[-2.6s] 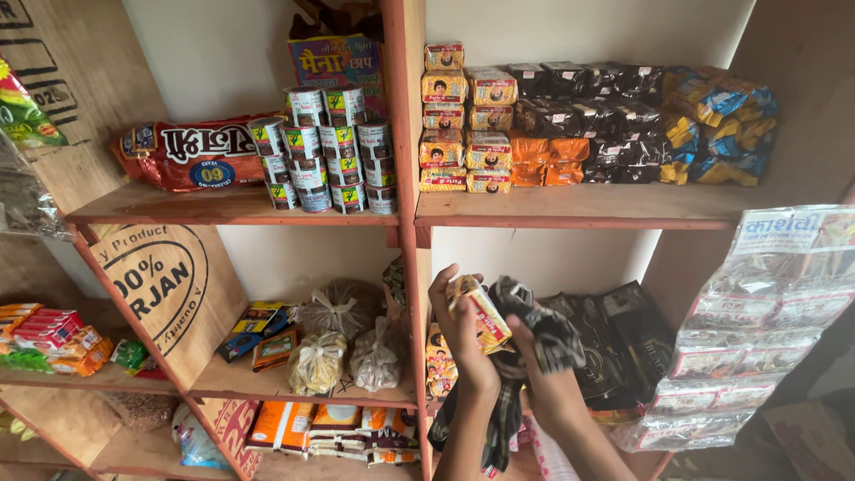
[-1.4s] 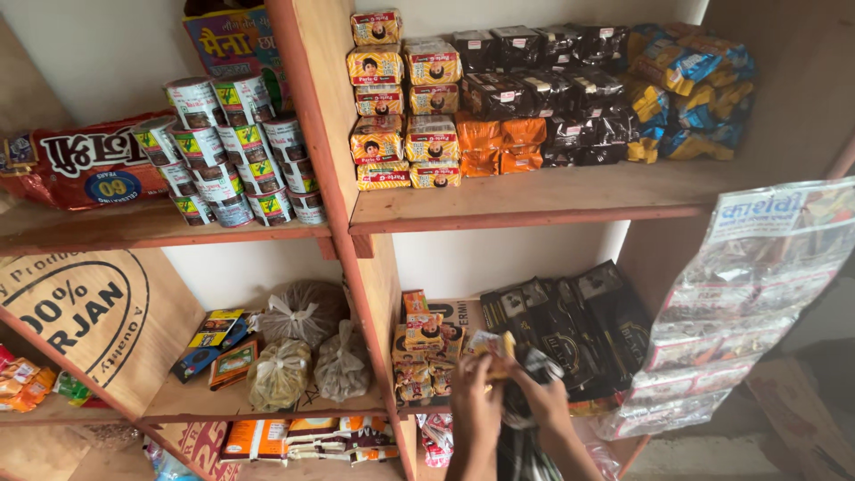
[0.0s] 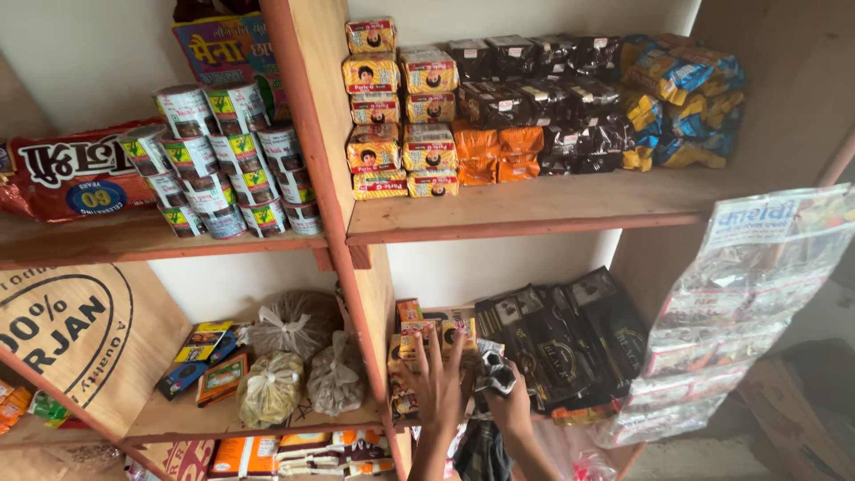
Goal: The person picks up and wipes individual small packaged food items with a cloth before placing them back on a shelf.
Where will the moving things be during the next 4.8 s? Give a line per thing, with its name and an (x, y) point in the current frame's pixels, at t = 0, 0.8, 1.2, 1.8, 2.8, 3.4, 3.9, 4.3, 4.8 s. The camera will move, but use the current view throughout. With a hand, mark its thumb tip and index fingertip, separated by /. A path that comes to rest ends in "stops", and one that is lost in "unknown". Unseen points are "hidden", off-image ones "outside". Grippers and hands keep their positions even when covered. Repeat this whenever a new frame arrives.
dark plaid cloth: (494, 374) (484, 352) (517, 318) (532, 248) (469, 192) (474, 201) (486, 222) (490, 219) (527, 256)
yellow Parle-G biscuit packet: (452, 334) (449, 317) (447, 334) stops
yellow Parle-G biscuit packet: (430, 150) (430, 150) (430, 150) (430, 150) (420, 161) (437, 163) (444, 170) (435, 223) (442, 207)
left hand: (444, 372)/(456, 330) (455, 347)/(453, 312) (490, 320)/(491, 299) (435, 240)/(441, 234) (470, 199)/(386, 132) (446, 205)/(423, 142) (459, 212)/(420, 146) (453, 265)/(425, 193) (457, 246)/(440, 207)
right hand: (483, 384)/(494, 364) (485, 347)/(488, 325) (499, 322)/(493, 308) (507, 251)/(531, 202) (468, 202)/(435, 147) (489, 227)/(447, 178) (498, 244)/(452, 193) (495, 225)/(471, 151) (517, 227)/(507, 186)

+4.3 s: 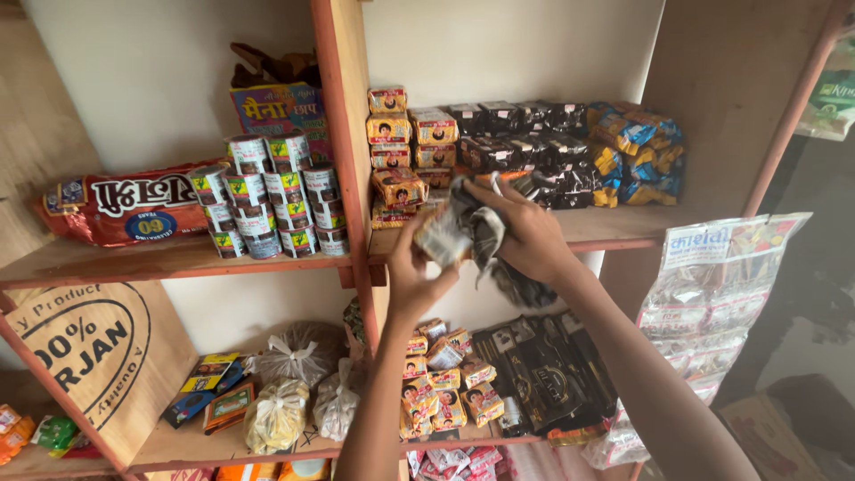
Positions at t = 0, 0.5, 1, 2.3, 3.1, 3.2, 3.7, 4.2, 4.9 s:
dark plaid cloth: (486, 227) (515, 255) (496, 261) (479, 270) (513, 312) (510, 301) (502, 279) (490, 325) (508, 375)
yellow Parle-G biscuit packet: (442, 235) (448, 223) (450, 245) (424, 247) (450, 262) (451, 267) (448, 276) (435, 271) (440, 297)
left hand: (458, 265)/(436, 210) (461, 249)/(447, 222) (475, 262)/(455, 240) (431, 234)/(446, 225) (449, 254)/(450, 245) (457, 265)/(451, 247) (468, 296)/(454, 243) (418, 269)/(434, 263) (444, 308)/(444, 300)
right hand: (490, 233)/(471, 177) (506, 232)/(498, 204) (499, 278)/(481, 239) (477, 295)/(448, 239) (499, 274)/(493, 228) (501, 269)/(498, 230) (488, 313)/(474, 261) (482, 335)/(489, 271) (495, 363)/(493, 319)

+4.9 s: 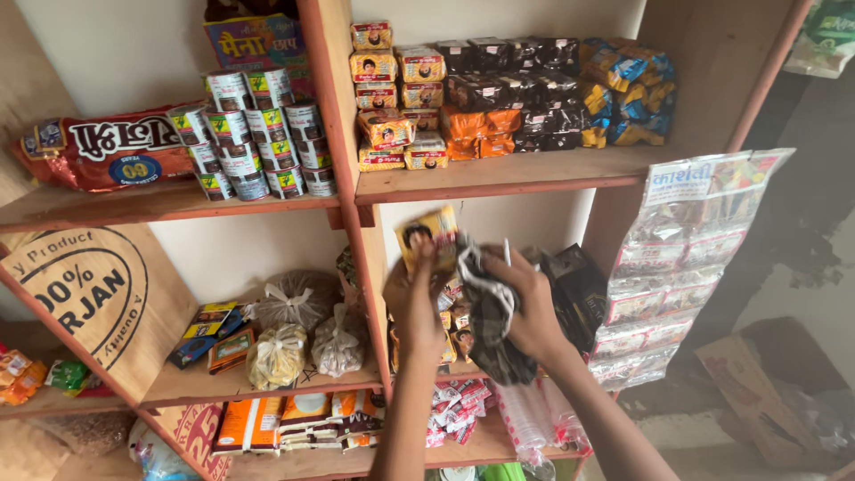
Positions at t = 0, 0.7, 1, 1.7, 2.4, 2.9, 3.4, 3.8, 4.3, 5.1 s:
dark plaid cloth: (492, 307) (468, 366) (477, 349) (442, 167) (443, 172) (443, 197) (443, 241) (435, 221) (442, 223) (487, 245)
yellow Parle-G biscuit packet: (427, 240) (439, 326) (431, 314) hidden hidden hidden hidden hidden hidden hidden
yellow Parle-G biscuit packet: (386, 130) (386, 130) (386, 130) (390, 155) (393, 178) (391, 182) (395, 207) (392, 222) (402, 236) (419, 263)
left hand: (431, 248)/(431, 242) (445, 345)/(432, 327) (453, 339)/(436, 309) (386, 120)/(359, 108) (418, 184)/(350, 143) (419, 204)/(344, 161) (415, 229)/(344, 188) (431, 251)/(357, 199) (434, 260)/(402, 215) (441, 290)/(401, 227)
right hand: (479, 297)/(478, 256) (457, 340)/(473, 328) (471, 341)/(483, 321) (439, 158)/(447, 118) (439, 186)/(410, 154) (452, 213)/(420, 172) (447, 252)/(418, 212) (440, 221)/(418, 188) (437, 221)/(423, 187) (457, 240)/(448, 210)

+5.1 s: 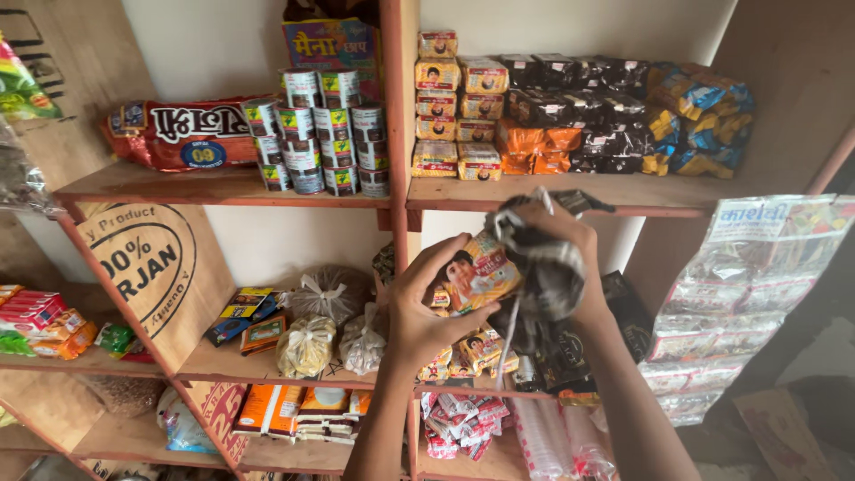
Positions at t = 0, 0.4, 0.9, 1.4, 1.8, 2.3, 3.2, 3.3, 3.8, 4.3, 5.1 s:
dark plaid cloth: (545, 265) (539, 276) (520, 289) (530, 283) (504, 312) (489, 318) (540, 300) (538, 300) (514, 341) (504, 343) (523, 358)
yellow Parle-G biscuit packet: (477, 274) (472, 281) (459, 276) (473, 269) (470, 251) (460, 252) (488, 316) (487, 317) (463, 294) (461, 300) (469, 318)
left hand: (491, 305)/(462, 236) (484, 315)/(460, 246) (475, 308)/(451, 243) (493, 286)/(466, 245) (464, 273)/(451, 248) (444, 273)/(443, 246) (493, 327)/(490, 285) (491, 332)/(490, 287) (442, 299)/(457, 267) (440, 308)/(461, 290) (462, 343)/(466, 299)
right hand: (514, 256)/(508, 224) (507, 268)/(508, 242) (501, 272)/(501, 244) (513, 272)/(526, 237) (500, 314)/(499, 288) (479, 323)/(479, 290) (524, 313)/(522, 274) (527, 315)/(523, 278) (507, 357)/(490, 318) (503, 360)/(489, 321) (513, 360)/(513, 315)

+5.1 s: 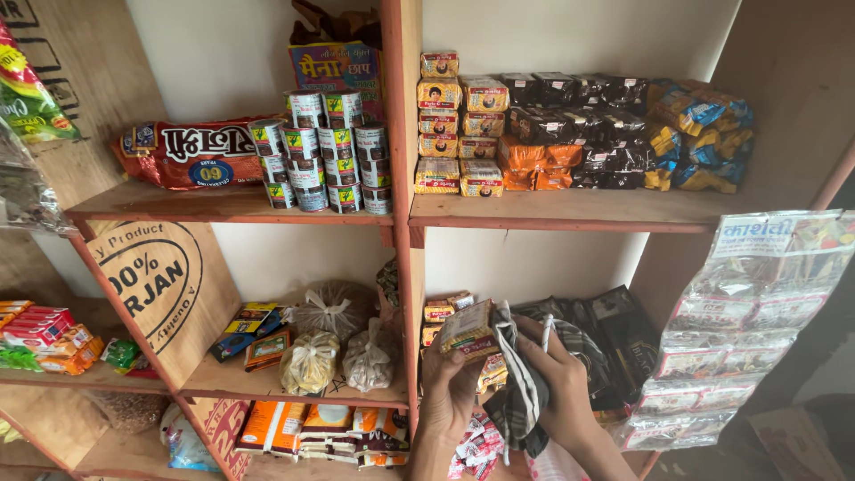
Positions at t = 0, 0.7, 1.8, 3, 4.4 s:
dark plaid cloth: (524, 371) (531, 366) (551, 431) (503, 345) (513, 228)
yellow Parle-G biscuit packet: (469, 331) (486, 303) (491, 365) hidden hidden
yellow Parle-G biscuit packet: (481, 179) (481, 179) (481, 179) (481, 179) (478, 196)
left hand: (462, 357)/(466, 312) (500, 354)/(482, 314) (497, 376)/(475, 365) (488, 282)/(484, 273) (511, 228)/(456, 163)
right hand: (513, 374)/(513, 328) (517, 378)/(507, 336) (537, 433)/(536, 401) (496, 337)/(505, 312) (508, 250)/(494, 220)

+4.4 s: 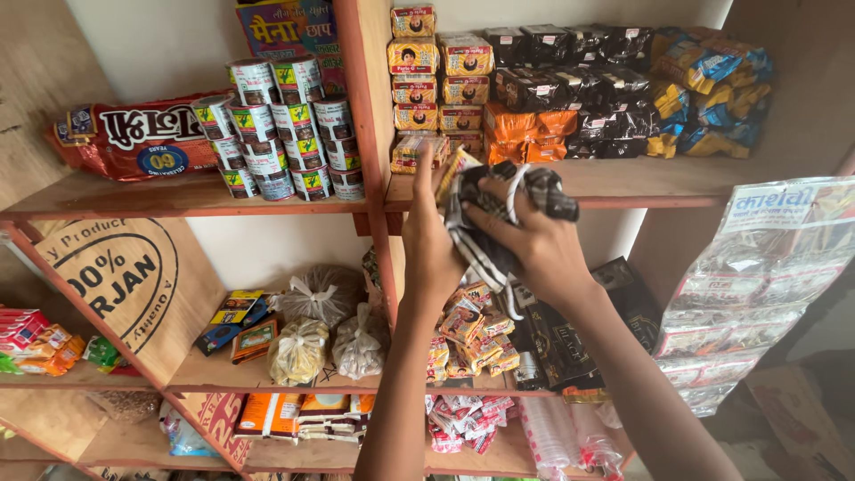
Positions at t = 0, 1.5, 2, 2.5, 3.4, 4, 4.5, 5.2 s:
dark plaid cloth: (497, 216) (499, 282) (523, 307) (503, 375) (523, 386) (550, 361) (534, 358) (537, 235)
yellow Parle-G biscuit packet: (454, 180) (454, 264) (462, 299) (461, 295) (486, 340) (523, 333) (501, 330) hidden
left hand: (494, 216)/(423, 143) (485, 313)/(428, 233) (489, 340)/(417, 260) (442, 320)/(458, 288) (451, 337)/(477, 325) (519, 364)/(515, 348) (526, 356)/(496, 332) (498, 231)/(472, 201)
right hand: (492, 242)/(474, 208) (496, 313)/(468, 263) (524, 323)/(503, 264) (494, 354)/(499, 319) (503, 354)/(512, 318) (533, 341)/(540, 332) (527, 348)/(535, 340) (511, 213)/(514, 203)

